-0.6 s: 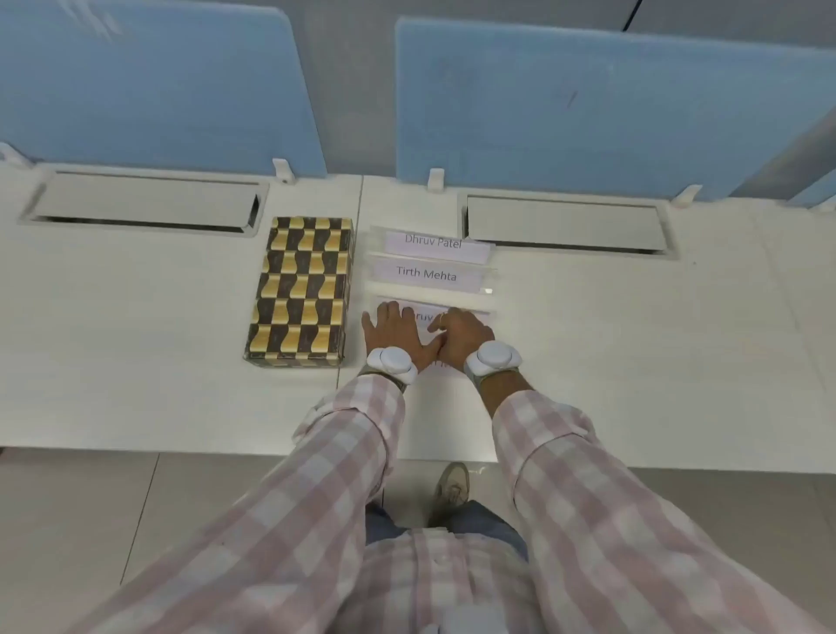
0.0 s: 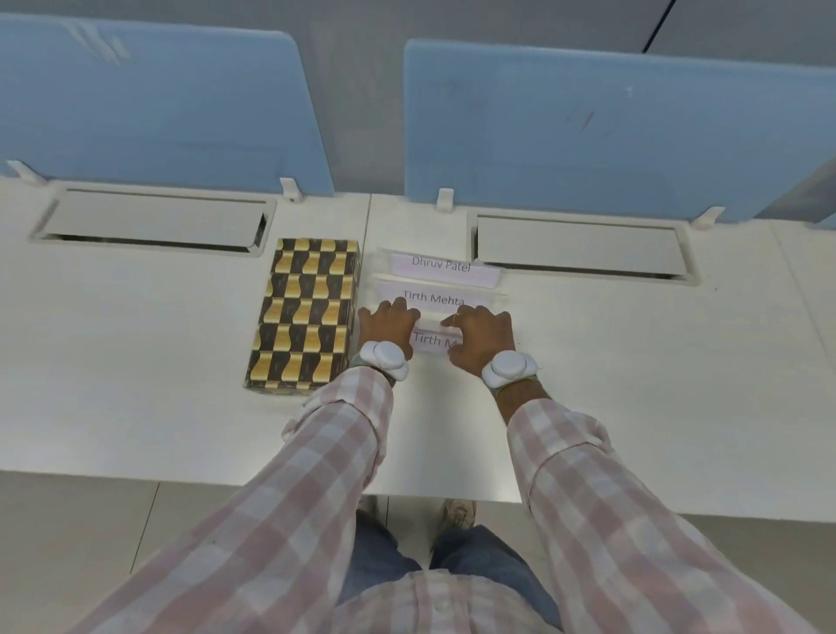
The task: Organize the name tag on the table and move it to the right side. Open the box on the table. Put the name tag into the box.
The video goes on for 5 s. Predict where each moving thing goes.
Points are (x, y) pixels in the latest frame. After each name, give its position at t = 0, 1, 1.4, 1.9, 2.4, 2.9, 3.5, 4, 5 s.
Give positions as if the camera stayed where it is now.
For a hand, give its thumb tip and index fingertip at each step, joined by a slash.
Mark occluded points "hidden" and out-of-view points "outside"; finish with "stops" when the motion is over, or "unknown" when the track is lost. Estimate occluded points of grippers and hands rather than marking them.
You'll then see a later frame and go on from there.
Tirth Mehta name tag: (434, 341) (437, 309) (442, 269) (439, 291) (416, 336) (441, 333) (441, 333) (441, 333) (448, 332)
gold and black patterned box lid: (306, 311) (306, 311) (306, 311) (306, 311) (306, 311) (309, 318) (311, 322) (289, 312) (210, 324)
left hand: (401, 343)/(410, 316) (403, 322)/(411, 291) (411, 282)/(415, 250) (402, 306)/(410, 280) (425, 324)/(395, 279) (295, 307)/(251, 306) (279, 301)/(268, 327) (234, 262)/(234, 285) (404, 347)/(410, 322)
right hand: (456, 346)/(446, 324) (454, 329)/(450, 297) (459, 292)/(457, 259) (458, 313)/(452, 283) (428, 335)/(431, 285) (309, 306)/(340, 285) (290, 296)/(322, 302) (257, 246)/(295, 264) (483, 346)/(469, 318)

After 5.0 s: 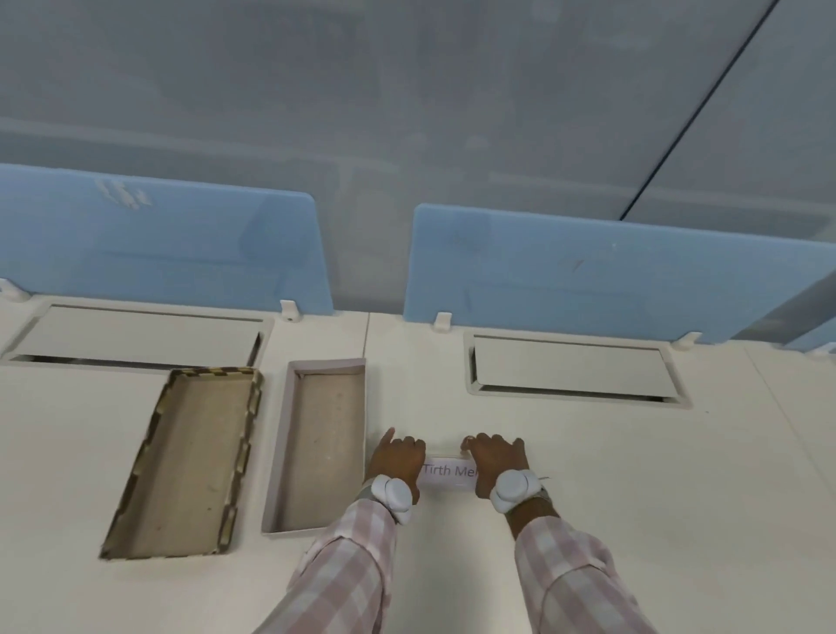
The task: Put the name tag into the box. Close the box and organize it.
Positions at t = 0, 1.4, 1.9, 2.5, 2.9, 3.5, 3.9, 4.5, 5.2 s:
Tirth Mehta name tag: (452, 472) (427, 408) (302, 432) (273, 445) (232, 435) (232, 435) hidden hidden hidden
gold and black patterned box lid: (187, 460) (187, 460) (187, 460) (187, 460) (198, 455) (192, 440) (259, 413) (320, 438) (338, 443)
left hand: (403, 486)/(408, 454) (424, 459)/(396, 424) (343, 466)/(323, 448) (294, 443)/(295, 444) (172, 442)/(152, 429) (94, 416)/(129, 443) (187, 376)/(224, 401) (294, 410)/(287, 423) (315, 413)/(289, 419)
right hand: (487, 484)/(471, 448) (467, 394)/(485, 335) (300, 432)/(336, 409) (294, 422)/(330, 404) (206, 438)/(232, 406) (199, 444)/(214, 426) (280, 390)/(271, 408) (351, 399)/(349, 443) (362, 413)/(376, 424)

